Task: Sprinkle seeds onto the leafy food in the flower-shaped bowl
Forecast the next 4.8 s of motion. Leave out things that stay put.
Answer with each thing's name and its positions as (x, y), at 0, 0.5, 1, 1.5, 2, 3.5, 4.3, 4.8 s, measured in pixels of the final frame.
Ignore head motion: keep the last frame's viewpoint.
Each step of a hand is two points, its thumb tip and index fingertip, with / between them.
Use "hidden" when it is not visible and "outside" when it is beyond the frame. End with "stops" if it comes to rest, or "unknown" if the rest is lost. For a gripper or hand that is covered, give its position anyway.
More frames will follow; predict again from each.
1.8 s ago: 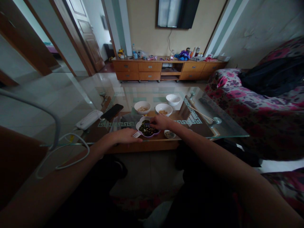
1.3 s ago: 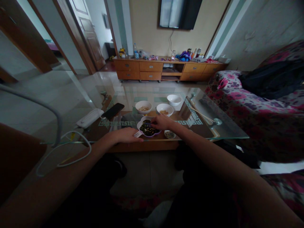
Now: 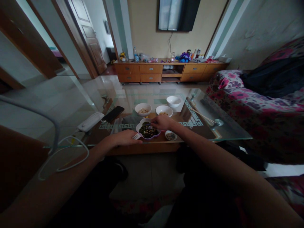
blue tweezers: (153, 123) (153, 122) (155, 122) (154, 122) (154, 122) (161, 113) (155, 123) (156, 123)
right hand: (152, 124)/(153, 126) (153, 124)/(152, 124) (153, 123)/(153, 124) (153, 124)/(152, 124) (153, 124)/(153, 124) (161, 113)/(160, 113) (154, 126)/(153, 126) (154, 126)/(153, 126)

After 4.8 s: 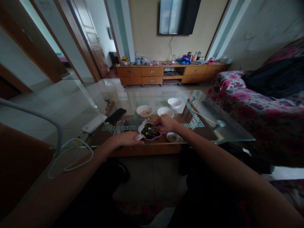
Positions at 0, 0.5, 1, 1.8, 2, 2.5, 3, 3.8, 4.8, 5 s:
blue tweezers: (157, 125) (157, 125) (157, 125) (170, 106) (168, 105) (167, 105) (172, 104) (173, 100) stops
left hand: (145, 145)/(141, 144) (146, 145)/(142, 144) (146, 145)/(142, 144) (127, 119)/(123, 117) (124, 119)/(118, 113) (121, 116)/(115, 114) (129, 117)/(130, 110) (132, 107)/(133, 107) (147, 108)/(148, 107) (126, 106)/(126, 105)
right hand: (156, 128)/(155, 128) (156, 127)/(154, 127) (156, 128)/(155, 128) (170, 105)/(169, 105) (170, 106)/(169, 107) (166, 104)/(164, 106) (172, 105)/(170, 104) (172, 101)/(171, 101) (168, 99)/(168, 100) (169, 99)/(169, 100)

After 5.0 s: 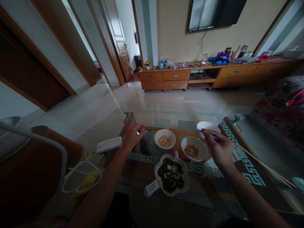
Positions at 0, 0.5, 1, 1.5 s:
blue tweezers: (210, 135) (208, 135) (207, 136) (200, 138)
left hand: (144, 128)/(144, 127) (134, 139)/(130, 134) (130, 137)/(129, 133) (130, 134)/(127, 130)
right hand: (203, 132)/(203, 131) (203, 132)/(202, 131) (201, 132)/(200, 132) (196, 137)/(194, 137)

